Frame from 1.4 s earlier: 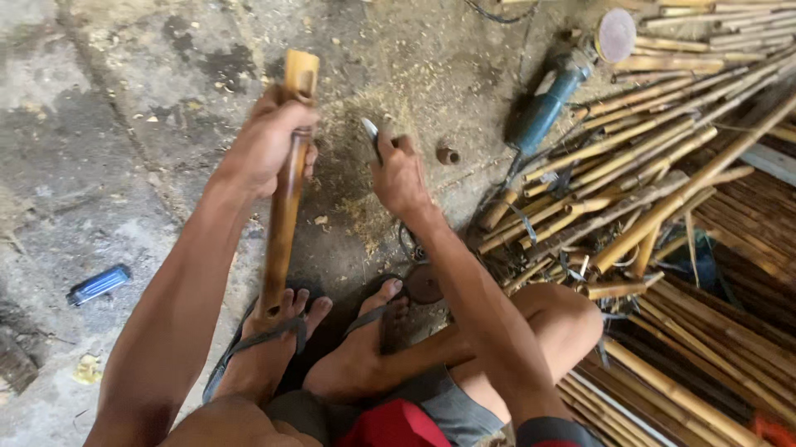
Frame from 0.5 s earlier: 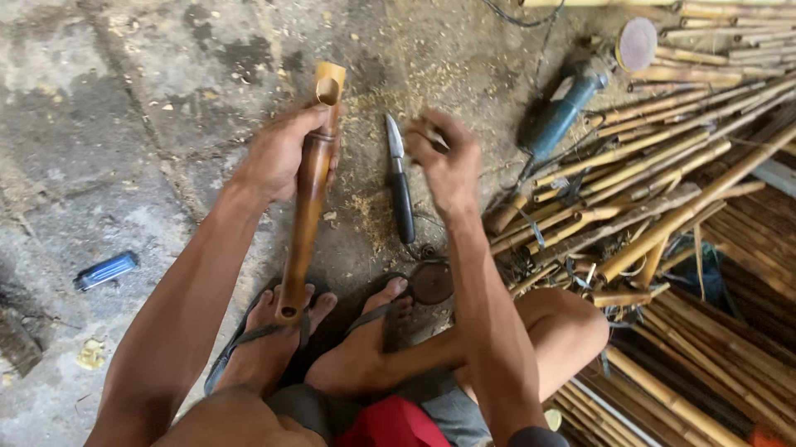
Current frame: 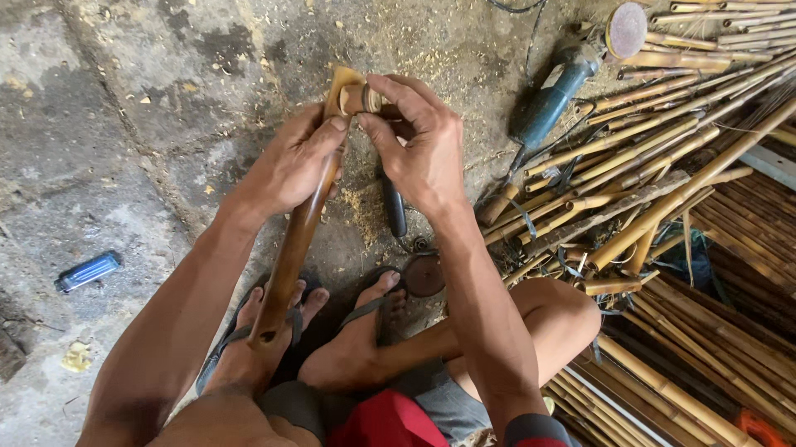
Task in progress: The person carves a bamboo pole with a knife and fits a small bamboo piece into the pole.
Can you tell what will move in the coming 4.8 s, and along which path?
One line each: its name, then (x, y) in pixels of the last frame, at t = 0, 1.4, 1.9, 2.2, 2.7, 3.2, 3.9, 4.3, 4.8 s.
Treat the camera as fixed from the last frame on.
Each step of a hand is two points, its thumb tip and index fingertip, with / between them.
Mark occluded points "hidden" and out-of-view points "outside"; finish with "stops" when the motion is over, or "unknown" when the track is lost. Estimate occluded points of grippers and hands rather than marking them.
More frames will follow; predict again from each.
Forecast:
brown bamboo pole with holes: (306, 209) (300, 198) (304, 181) (304, 186) (304, 191) (302, 193) (292, 190) (294, 169) (311, 145)
black-handled knife: (391, 186) (391, 186) (391, 186) (391, 186) (391, 186) (391, 186) (377, 169) hidden (481, 156)
small bamboo piece: (359, 99) (354, 98) (364, 104) (364, 105) (362, 107) (437, 131) (425, 134) hidden hidden
left hand: (341, 126)/(343, 147) (343, 119)/(346, 111) (345, 122)/(337, 94) (345, 122)/(340, 105) (346, 130)/(347, 119) (323, 104)/(341, 107) (310, 97)/(322, 107) (330, 122)/(327, 105) (350, 110)/(337, 101)
right hand: (366, 117)/(369, 80) (346, 120)/(368, 85) (363, 128)/(378, 96) (360, 126)/(378, 95) (360, 125)/(373, 96) (423, 137)/(431, 128) (376, 171)/(388, 166) (405, 139)/(386, 136) (363, 113)/(389, 132)

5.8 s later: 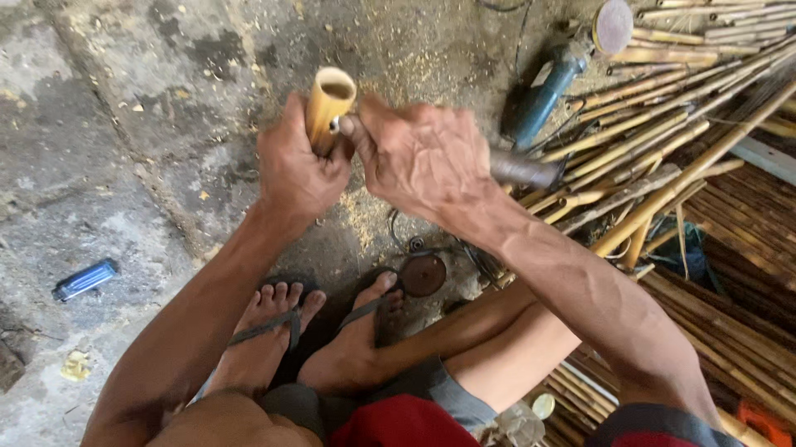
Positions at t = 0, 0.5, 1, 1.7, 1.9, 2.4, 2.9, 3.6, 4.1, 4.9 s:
brown bamboo pole with holes: (322, 137) (334, 141) (338, 138) (332, 133) (333, 134) (303, 161) (312, 129) (311, 119) (310, 110) (292, 115)
black-handled knife: (448, 153) hidden (417, 188) (477, 243) hidden (489, 230) hidden (513, 235) hidden hidden
left hand: (345, 122)/(326, 111) (359, 131)/(342, 132) (359, 133)/(337, 129) (353, 133)/(334, 125) (363, 124)/(338, 129) (344, 119)/(333, 117) (355, 158)/(355, 133) (366, 151)/(352, 95) (358, 148)/(351, 96) (344, 111)/(331, 113)
right hand: (354, 121)/(377, 137) (374, 132)/(402, 163) (361, 126)/(379, 174) (364, 130)/(359, 180) (385, 108)/(392, 134) (355, 150)/(342, 165) (373, 136)/(363, 164) (357, 134)/(354, 173) (365, 131)/(368, 158) (351, 99)/(358, 133)

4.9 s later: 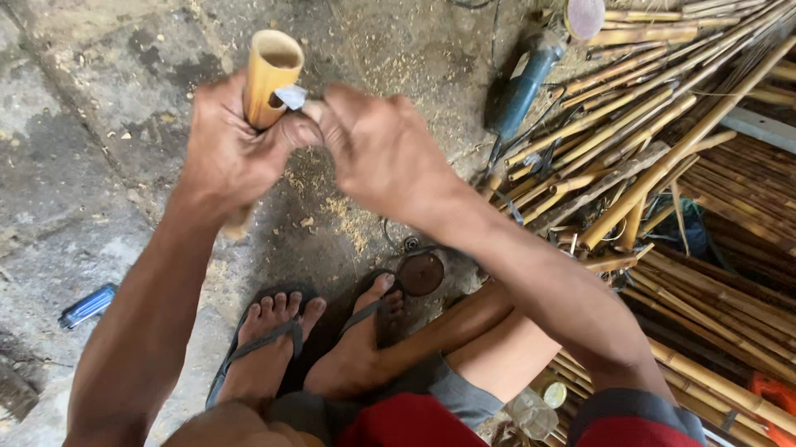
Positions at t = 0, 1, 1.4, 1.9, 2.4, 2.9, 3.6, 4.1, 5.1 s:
brown bamboo pole with holes: (257, 130) (272, 110) (269, 119) (257, 163) (253, 162) (251, 166) (269, 129) (268, 172) (269, 199)
black-handled knife: (367, 161) (382, 177) (377, 168) (365, 167) (363, 163) (352, 164) (346, 199) (409, 115) (376, 150)
left hand: (306, 122)/(298, 124) (322, 92)/(286, 133) (312, 97)/(285, 145) (320, 109)/(303, 129) (313, 107)/(278, 135) (313, 113)/(284, 138) (279, 125)/(278, 107) (302, 113)/(293, 110) (311, 133)/(297, 151)
right hand: (312, 109)/(325, 141) (348, 119)/(355, 103) (323, 142)/(326, 163) (335, 150)/(331, 170) (342, 127)/(343, 147) (326, 134)/(324, 166) (300, 151)/(297, 158) (350, 101)/(331, 76) (322, 105)/(307, 115)

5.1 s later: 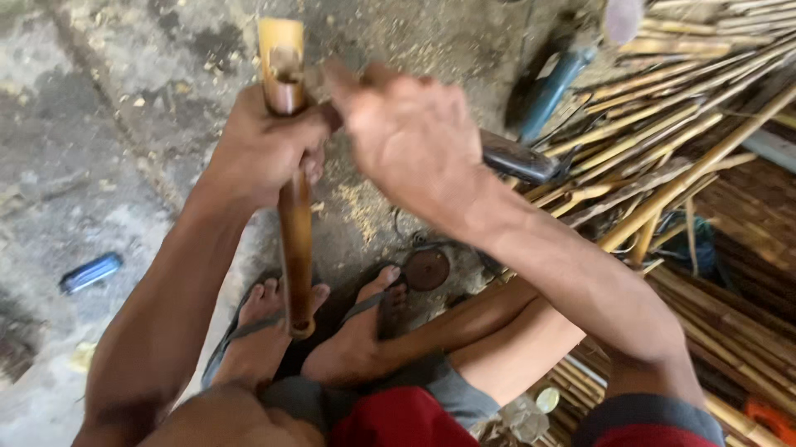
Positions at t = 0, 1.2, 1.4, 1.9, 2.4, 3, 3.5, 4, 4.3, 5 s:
brown bamboo pole with holes: (292, 180) (281, 206) (281, 179) (275, 142) (235, 148) (204, 156) (290, 163) (262, 132) (267, 162) (278, 178)
black-handled knife: hidden hidden hidden (458, 154) (420, 157) (393, 140) stops
small bamboo piece: hidden hidden hidden hidden (427, 129) (423, 121) (353, 58) (376, 94) (367, 97) (344, 65)
left hand: (341, 115)/(326, 132) (321, 146)/(323, 161) (318, 135)/(308, 145) (308, 145)/(311, 96) (305, 87)/(281, 45) (274, 84)/(260, 65) (314, 67)/(334, 80) (307, 71)/(291, 34) (306, 64)/(326, 73) (310, 70)/(324, 100)
right hand: (360, 85)/(342, 95) (333, 104)/(347, 84) (354, 105)/(338, 80) (344, 138)/(341, 166) (358, 110)/(352, 133) (414, 119)/(416, 128) (357, 78)/(364, 35) (380, 89)/(359, 78) (356, 92)/(334, 51) (342, 77)/(349, 43)

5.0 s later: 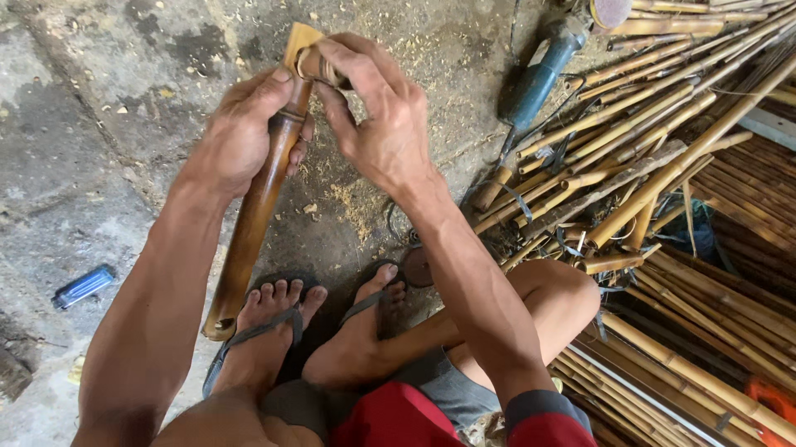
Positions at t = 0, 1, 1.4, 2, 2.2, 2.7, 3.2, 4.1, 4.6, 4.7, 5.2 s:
brown bamboo pole with holes: (262, 186) (266, 179) (269, 186) (292, 178) (294, 180) (293, 184) (270, 188) (267, 225) stops
black-handled knife: (370, 150) (370, 150) (370, 150) (370, 150) (370, 150) (370, 150) (370, 150) (367, 159) (358, 162) stops
small bamboo piece: (323, 67) (314, 98) (314, 109) (287, 127) (296, 121) (300, 119) (383, 90) (383, 116) stops
left hand: (289, 73)/(305, 104) (326, 129)/(312, 133) (336, 135)/(315, 129) (295, 149)/(313, 144) (316, 151)/(319, 146) (303, 139)/(330, 163) (294, 118)/(296, 102) (305, 148)/(301, 164) stops
right hand: (322, 79)/(326, 44) (336, 117)/(317, 89) (326, 122)/(315, 105) (350, 144)/(336, 102) (338, 130)/(329, 106) (330, 143)/(316, 90) (380, 100)/(387, 80) (346, 145)/(343, 146) (321, 138)/(334, 152) (319, 136)/(328, 150) (332, 151)/(344, 156)

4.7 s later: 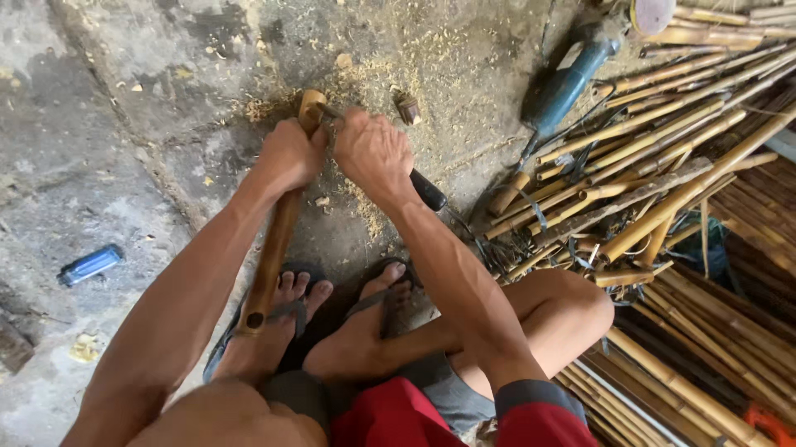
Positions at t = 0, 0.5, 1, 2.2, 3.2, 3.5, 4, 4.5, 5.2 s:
brown bamboo pole with holes: (282, 214) (279, 217) (274, 206) (279, 214) (274, 203) (270, 208) (262, 173) (271, 172) (273, 144)
black-handled knife: (383, 156) (389, 154) (403, 112) (382, 153) (392, 103) (386, 142) (369, 137) (362, 133) (364, 150)
left hand: (333, 130)/(317, 150) (329, 134)/(316, 154) (322, 141)/(309, 143) (333, 139)/(316, 151) (322, 139)/(310, 141) (329, 141)/(308, 149) (321, 101)/(292, 102) (320, 100)/(300, 107) (319, 82)/(299, 99)
right hand: (341, 126)/(347, 140) (352, 142)/(364, 148) (340, 91)/(362, 117) (340, 128)/(344, 138) (334, 104)/(337, 112) (350, 135)/(353, 138) (348, 125)/(344, 98) (339, 117)/(345, 110) (329, 111)/(340, 134)

